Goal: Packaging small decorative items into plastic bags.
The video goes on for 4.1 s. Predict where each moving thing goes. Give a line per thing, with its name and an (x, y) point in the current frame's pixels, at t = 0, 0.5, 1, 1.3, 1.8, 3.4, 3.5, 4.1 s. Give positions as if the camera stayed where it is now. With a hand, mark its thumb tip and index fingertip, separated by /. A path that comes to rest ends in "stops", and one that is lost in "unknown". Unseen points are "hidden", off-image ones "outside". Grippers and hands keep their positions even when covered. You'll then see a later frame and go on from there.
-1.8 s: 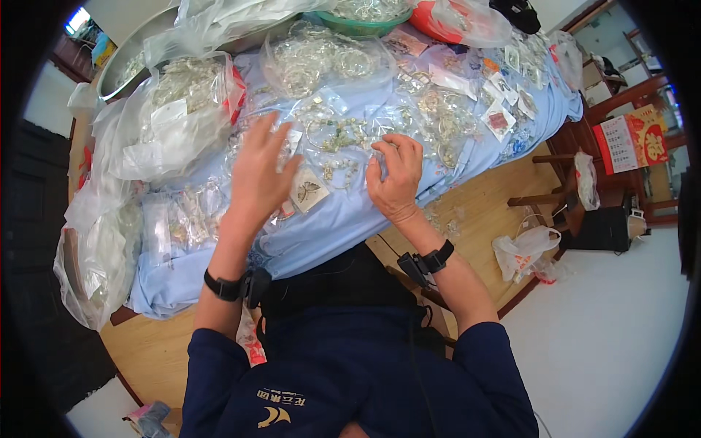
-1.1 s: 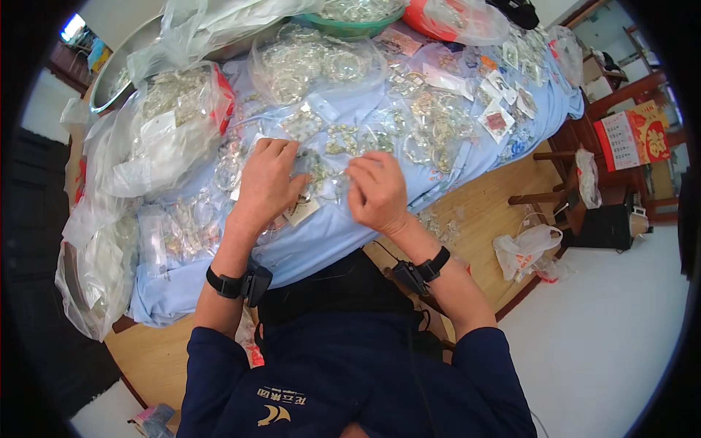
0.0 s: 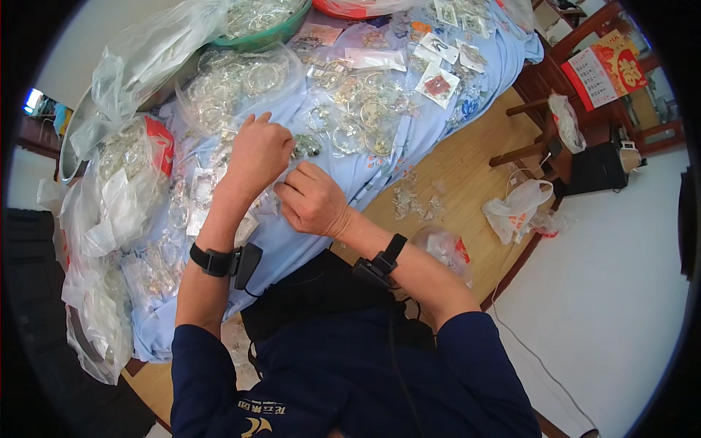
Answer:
silver bangle in clear bag: (318, 118) (318, 118) (318, 118) (318, 118) (318, 118) (300, 129) (299, 129) (295, 134)
shiny bangle in clear bag: (346, 138) (346, 138) (346, 138) (345, 142) (339, 165) stops
left hand: (285, 146)/(285, 138) (297, 137)/(297, 132) (305, 148)/(306, 133) (341, 170)/(341, 151) (329, 180)/(327, 176) (269, 123)/(287, 113) (268, 124)/(286, 114) (265, 127)/(282, 117)
right hand: (287, 201)/(282, 192) (283, 200)/(285, 194) (367, 149)/(369, 125) (395, 139)/(395, 119) (407, 138)/(397, 121) (405, 126)/(406, 117) (406, 124)/(407, 116) (404, 120)/(396, 113)

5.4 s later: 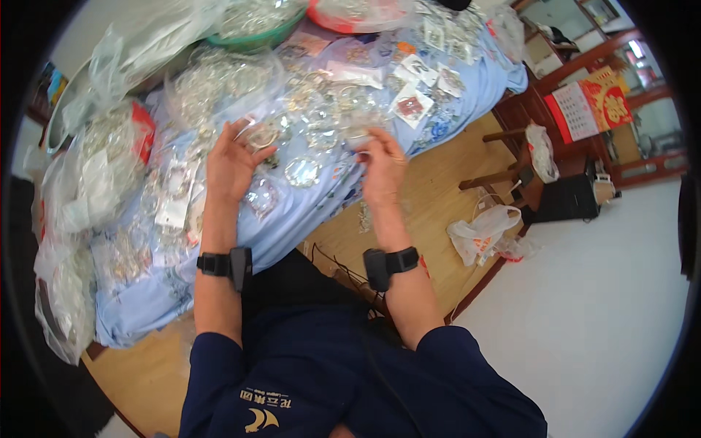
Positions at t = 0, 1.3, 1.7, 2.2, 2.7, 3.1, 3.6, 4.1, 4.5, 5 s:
thin bracelet in clear bag: (357, 132) (287, 119) (300, 123) stops
silver bracelet in clear pouch: hidden (364, 113) (364, 113) (373, 120) (397, 115) (397, 115) (390, 119) (387, 120) (390, 124) (389, 130)
right hand: (370, 141)/(367, 130) (303, 135)/(307, 125) (369, 116)/(384, 102) (374, 124)/(387, 116) (411, 126)/(405, 117) (411, 125)/(404, 117) (407, 128)/(404, 117) stops

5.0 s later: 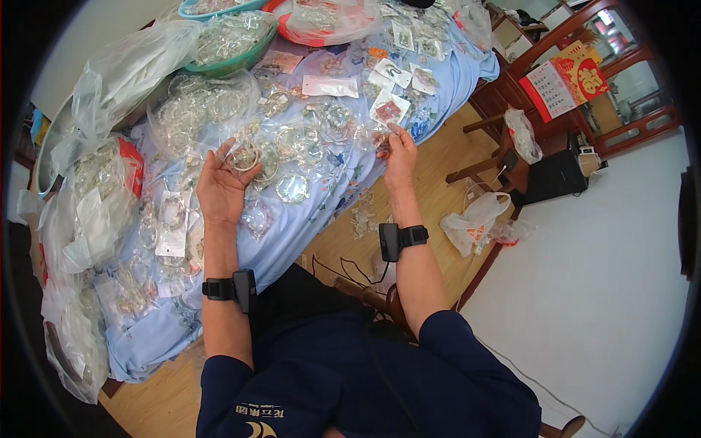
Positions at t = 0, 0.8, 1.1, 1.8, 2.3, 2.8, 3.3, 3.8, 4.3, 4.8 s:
silver bracelet in clear pouch: (371, 137) (339, 148) stops
bracelet on long white card: (330, 85) (330, 85) (324, 86) (321, 103) (306, 114) (277, 75) stops
dark ornament on white card: (380, 81) (380, 81) (380, 81) (380, 81) (380, 81) (380, 81) (380, 81) (379, 77) (377, 74) (368, 67)
right hand: (391, 134)/(387, 124) (360, 115)/(361, 98) (350, 94)/(343, 80) (343, 102)/(337, 97) (321, 110)/(314, 107) (301, 113)/(297, 105) (398, 102)/(399, 94) (370, 81)/(381, 82) (372, 81)/(381, 80) (361, 77)/(368, 74)

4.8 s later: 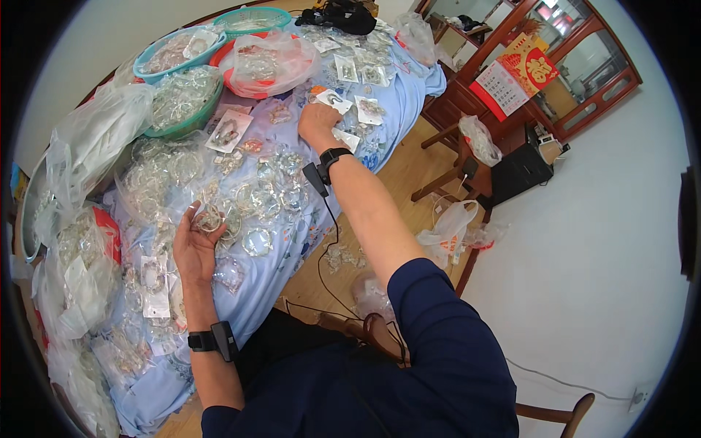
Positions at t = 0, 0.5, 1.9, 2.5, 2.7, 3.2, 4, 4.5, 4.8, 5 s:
dark ornament on white card: (314, 108) (320, 103) (265, 132) stops
red bracelet on white card: (346, 140) (346, 140) (339, 149) (390, 132) (392, 130) (308, 143) (277, 148) stops
right hand: (309, 119)/(316, 114) (339, 105)/(338, 109) (355, 142)/(362, 129) (402, 140)/(400, 137) (405, 140)/(403, 137) (331, 161)/(328, 156) (317, 159)/(316, 153) (328, 142)/(324, 125) (331, 134)/(328, 128) (336, 130)/(328, 124)

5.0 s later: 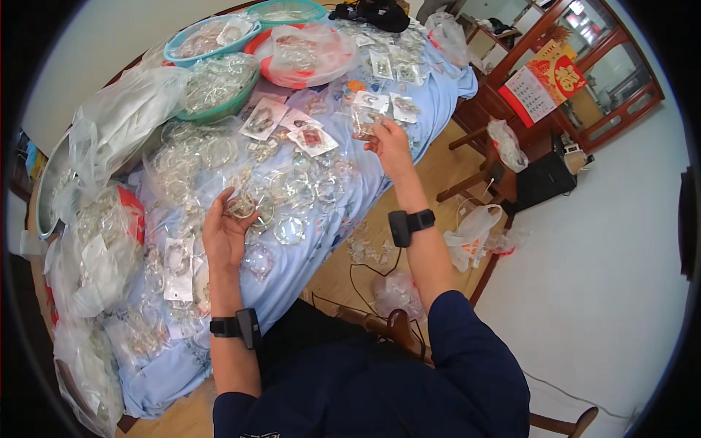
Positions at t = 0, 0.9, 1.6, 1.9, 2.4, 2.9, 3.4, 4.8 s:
small clear bag of jewelry: (365, 124) (361, 167) (363, 146) stops
white card packet with dark jewelry: (371, 101) (371, 101) (371, 101) (371, 101) (367, 98) (390, 93) (425, 107) (418, 102)
right hand: (374, 125)/(366, 119) (375, 162)/(364, 152) (392, 115)/(393, 100) (388, 110)/(384, 102) (385, 107)/(378, 96) (403, 99)/(399, 99) (437, 116)/(431, 115) (430, 109)/(426, 104)

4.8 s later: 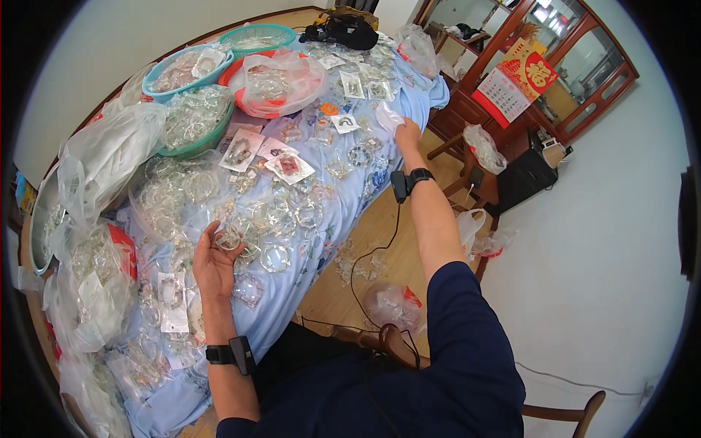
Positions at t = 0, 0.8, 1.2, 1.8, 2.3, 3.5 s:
white card packet with dark jewelry: (389, 118) (361, 116) (348, 115) stops
right hand: (401, 123)/(397, 119) (370, 106)/(362, 94) (374, 137)/(378, 127) (379, 79)/(400, 66) (378, 95)/(377, 92) (365, 164)/(367, 149)

